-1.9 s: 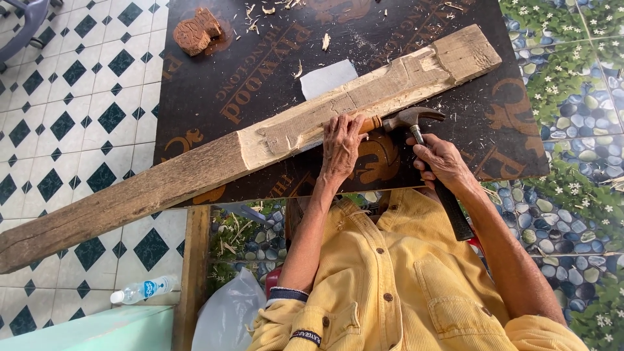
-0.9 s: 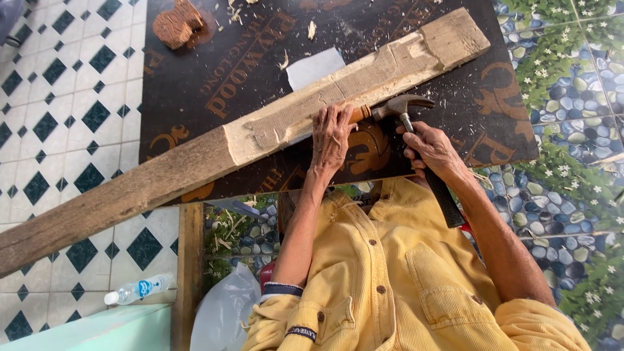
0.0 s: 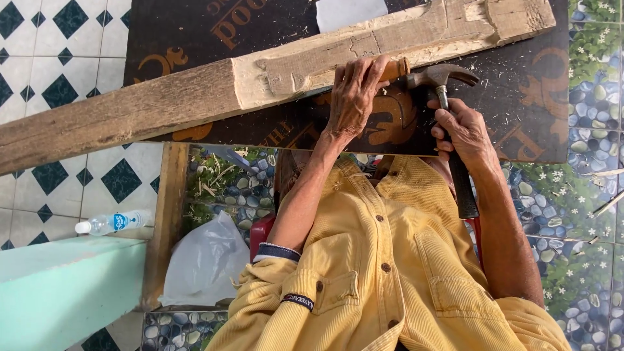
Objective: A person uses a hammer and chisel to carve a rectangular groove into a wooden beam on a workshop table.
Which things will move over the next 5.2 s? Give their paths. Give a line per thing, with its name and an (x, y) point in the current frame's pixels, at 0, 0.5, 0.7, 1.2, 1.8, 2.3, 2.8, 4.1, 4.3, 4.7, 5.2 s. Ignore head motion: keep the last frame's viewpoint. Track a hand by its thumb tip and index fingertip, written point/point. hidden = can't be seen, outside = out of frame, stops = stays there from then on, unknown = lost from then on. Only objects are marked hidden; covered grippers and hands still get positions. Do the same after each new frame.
claw hammer with black grip: (450, 132) (470, 122) (445, 128) (459, 122) (441, 130) (454, 121) (442, 122) stops
chisel with orange wooden handle: (359, 81) (357, 81) (356, 81) (357, 82) (359, 81) (360, 81) (360, 81) (373, 115) (367, 105) (367, 96) (359, 77)
left hand: (383, 76)/(384, 53) (381, 83)/(382, 56) (377, 80)/(381, 55) (376, 82)/(382, 58) (364, 82)/(382, 59) (368, 81)/(383, 57) (384, 82)/(383, 57) (406, 130)/(408, 109) (406, 108)/(404, 83) (403, 106)/(409, 80) (389, 78)/(393, 54)
right hand: (439, 110)/(430, 107) (471, 94)/(458, 93) (440, 101)/(426, 106) (457, 96)/(447, 96) (432, 105)/(421, 108) (451, 95)/(442, 98) (435, 99)/(425, 101) (434, 101)/(424, 101) (431, 100)/(432, 107) (431, 102)/(432, 107) (430, 102)/(423, 99)

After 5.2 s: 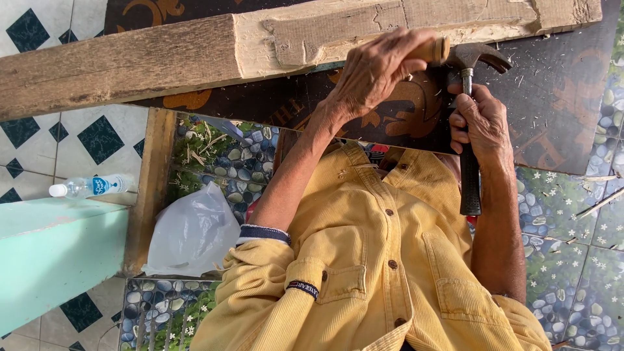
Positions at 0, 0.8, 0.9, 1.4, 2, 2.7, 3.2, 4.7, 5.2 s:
claw hammer with black grip: (468, 121) (467, 120) (467, 119) (467, 121) (475, 124) (473, 125) (470, 128) (463, 135) (461, 136)
chisel with orange wooden handle: (386, 59) (381, 77) (383, 73) (382, 68) (379, 63) (378, 63) (378, 65) (374, 65) (369, 66)
left hand: (421, 63)/(429, 35) (422, 87)/(421, 63) (424, 80)/(424, 61) (422, 77)/(420, 54) (418, 68)/(411, 39) (419, 70)/(409, 41) (420, 70)/(411, 38) (411, 65)/(406, 46) (404, 51)/(397, 51)
right hand: (459, 96)/(451, 91) (458, 95)/(450, 90) (458, 96)/(450, 90) (458, 96)/(450, 91) (476, 97)/(459, 98) (471, 101)/(456, 100) (470, 102)/(454, 103) (459, 112)/(451, 111) (459, 112)/(447, 112)

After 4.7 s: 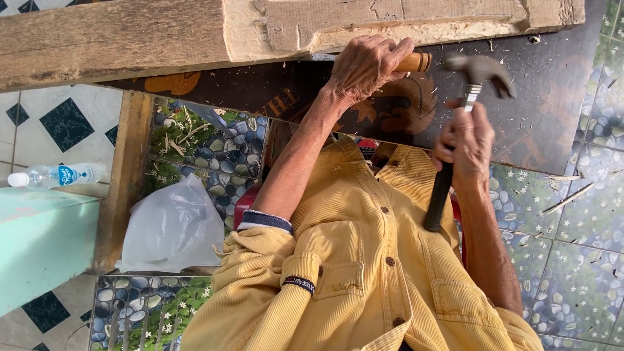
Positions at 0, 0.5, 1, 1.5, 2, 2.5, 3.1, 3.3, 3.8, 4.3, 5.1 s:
claw hammer with black grip: (459, 134) (458, 135) (477, 125) (462, 129) (454, 129) (470, 122) (452, 128) (458, 128) (454, 136) stops
chisel with orange wooden handle: (371, 59) (366, 60) (370, 57) (370, 56) (368, 54) (369, 54) (366, 52) (367, 52) (292, 14) (266, 67) (264, 69)
left hand: (407, 61)/(404, 42) (402, 47)/(395, 46) (404, 44)/(401, 39) (404, 43)/(399, 40) (402, 41)/(396, 41) (399, 37)/(399, 30) (400, 36)/(395, 34) (407, 60)/(398, 30) (322, 17)/(310, 20) (307, 59)/(292, 39) (290, 61)/(287, 48)
right hand: (457, 111)/(449, 109) (457, 110)/(445, 110) (484, 101)/(471, 102) (464, 104)/(452, 103) (454, 105)/(441, 107) (474, 98)/(463, 98) (450, 102)/(436, 106) (458, 101)/(447, 104) (451, 108)/(440, 110) stops

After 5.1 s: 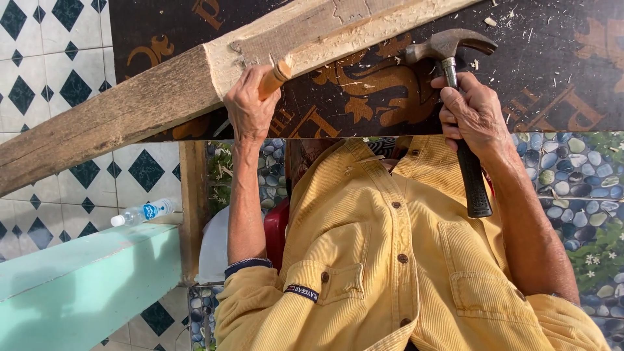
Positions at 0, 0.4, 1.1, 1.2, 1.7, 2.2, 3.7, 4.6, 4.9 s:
claw hammer with black grip: (458, 113) (460, 118) (459, 120) (460, 120) (459, 119) (458, 120) (458, 109) (462, 92) (461, 93)
chisel with orange wooden handle: (255, 95) (265, 123) (270, 128) (271, 128) (217, 125) (300, 138) (166, 121) (184, 63) (213, 18)
left hand: (278, 79)/(270, 70) (283, 97)/(284, 92) (282, 99)/(286, 95) (274, 106)/(287, 94) (233, 102)/(234, 106) (326, 121)/(324, 119) (200, 112)/(174, 87) (211, 59)/(217, 40) (246, 12)/outside
right hand: (445, 87)/(435, 88) (445, 90)/(435, 93) (443, 92)/(435, 93) (444, 92)/(435, 92) (443, 91)/(434, 92) (442, 93)/(433, 93) (442, 74)/(429, 78) (446, 63)/(435, 66) (446, 65)/(435, 66)

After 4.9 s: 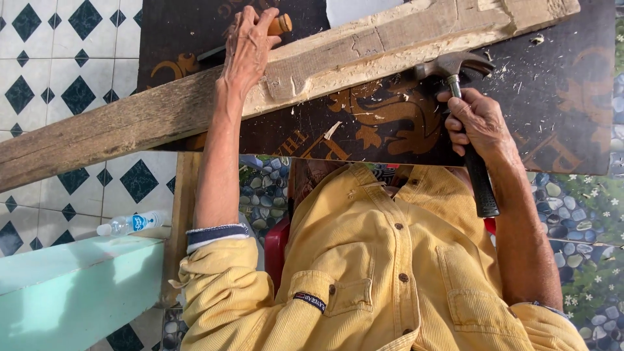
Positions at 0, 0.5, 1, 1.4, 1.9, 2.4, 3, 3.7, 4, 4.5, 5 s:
claw hammer with black grip: (464, 125) (465, 123) (499, 130) stops
chisel with orange wooden handle: (246, 39) (252, 29) (252, 29) (252, 29) (249, 38) (326, 57) (356, 50) (344, 51) (384, 39) (406, 38) (401, 40)
long carved wooden beam: (244, 90) (243, 86) (274, 89) (300, 82) (308, 80) stops
left hand: (272, 38)/(275, 12) (285, 124)/(267, 49) (319, 111)/(299, 50) (349, 94)/(333, 42) (282, 32)/(277, 15) (341, 55)/(337, 29) (350, 38)/(345, 23) (325, 36)/(323, 6) (365, 34)/outside (388, 37)/(391, 9) (400, 43)/(397, 6)
right hand: (452, 100)/(441, 100) (453, 99)/(442, 99) (487, 101)/(476, 99) stops

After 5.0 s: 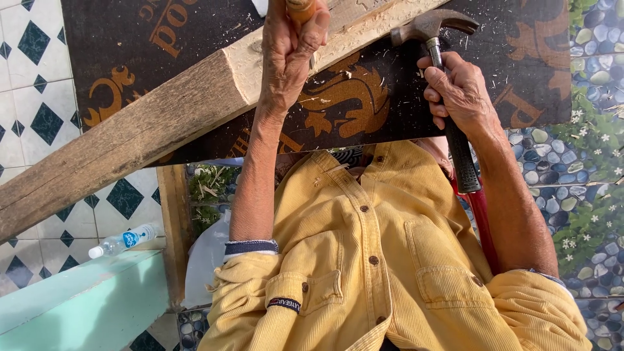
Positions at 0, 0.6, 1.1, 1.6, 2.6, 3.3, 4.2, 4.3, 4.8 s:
claw hammer with black grip: (446, 93) (445, 96) (445, 97) (446, 96) (457, 92) outside outside outside (408, 8)
chisel with orange wooden handle: (304, 23) (311, 19) (315, 9) (327, 19) (325, 30) (320, 35) (314, 26) (310, 26) (285, 12)
left hand: (320, 22)/outside (335, 27)/outside (329, 20)/outside (353, 23)/outside (352, 32)/(342, 14) (346, 36)/outside (338, 31)/outside (336, 27)/outside (304, 4)/outside
right hand: (428, 68)/(420, 68) (429, 71)/(420, 68) (428, 70)/(419, 69) (430, 68)/(420, 68) (436, 79)/(440, 51) outside outside outside (391, 21)/(385, 5)

